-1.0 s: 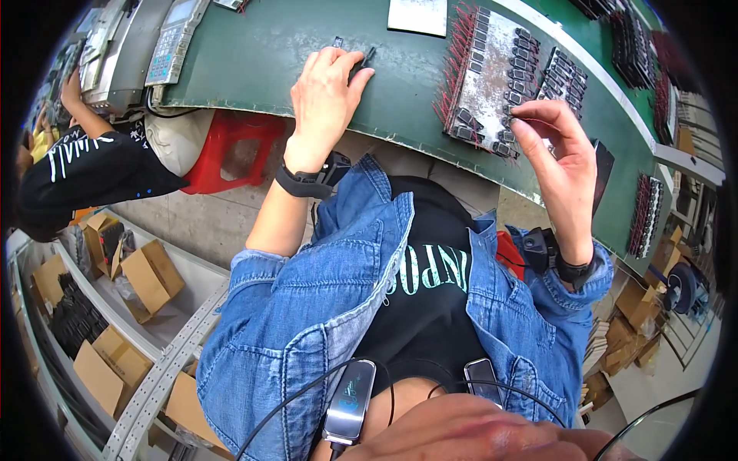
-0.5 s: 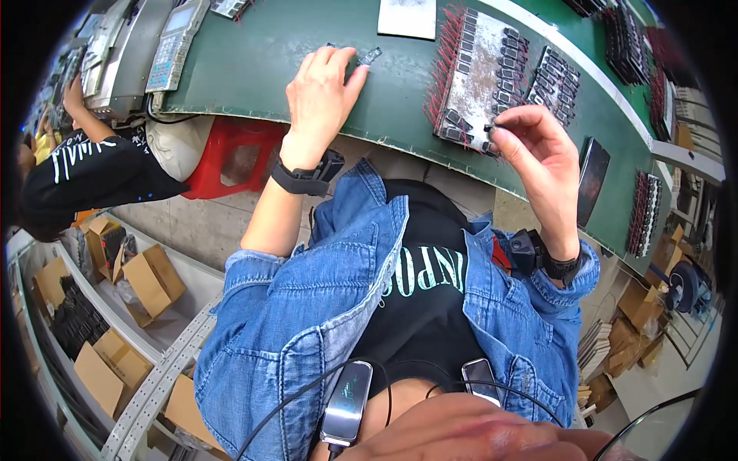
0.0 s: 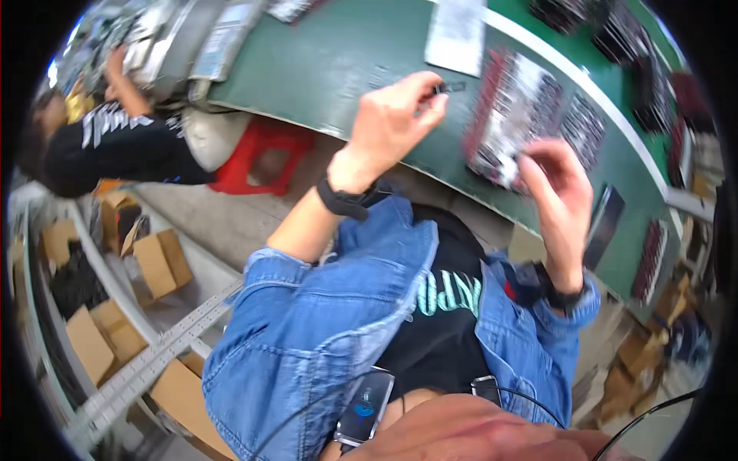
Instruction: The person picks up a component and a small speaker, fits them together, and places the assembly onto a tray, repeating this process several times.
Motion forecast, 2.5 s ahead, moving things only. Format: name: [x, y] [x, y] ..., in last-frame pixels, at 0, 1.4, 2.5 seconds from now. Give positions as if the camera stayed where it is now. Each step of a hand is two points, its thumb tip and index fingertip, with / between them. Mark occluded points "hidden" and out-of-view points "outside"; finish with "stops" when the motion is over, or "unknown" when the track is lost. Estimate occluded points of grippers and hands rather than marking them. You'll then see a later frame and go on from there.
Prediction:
small black plastic component: [450, 88] [497, 143] hidden
small black speaker with wires: [518, 156] [499, 148] hidden
left hand: [439, 103]/[434, 91] [486, 147]/[488, 136] [360, 80]/[360, 73]
right hand: [520, 161]/[518, 149] [505, 150]/[507, 142] [512, 137]/[511, 125]

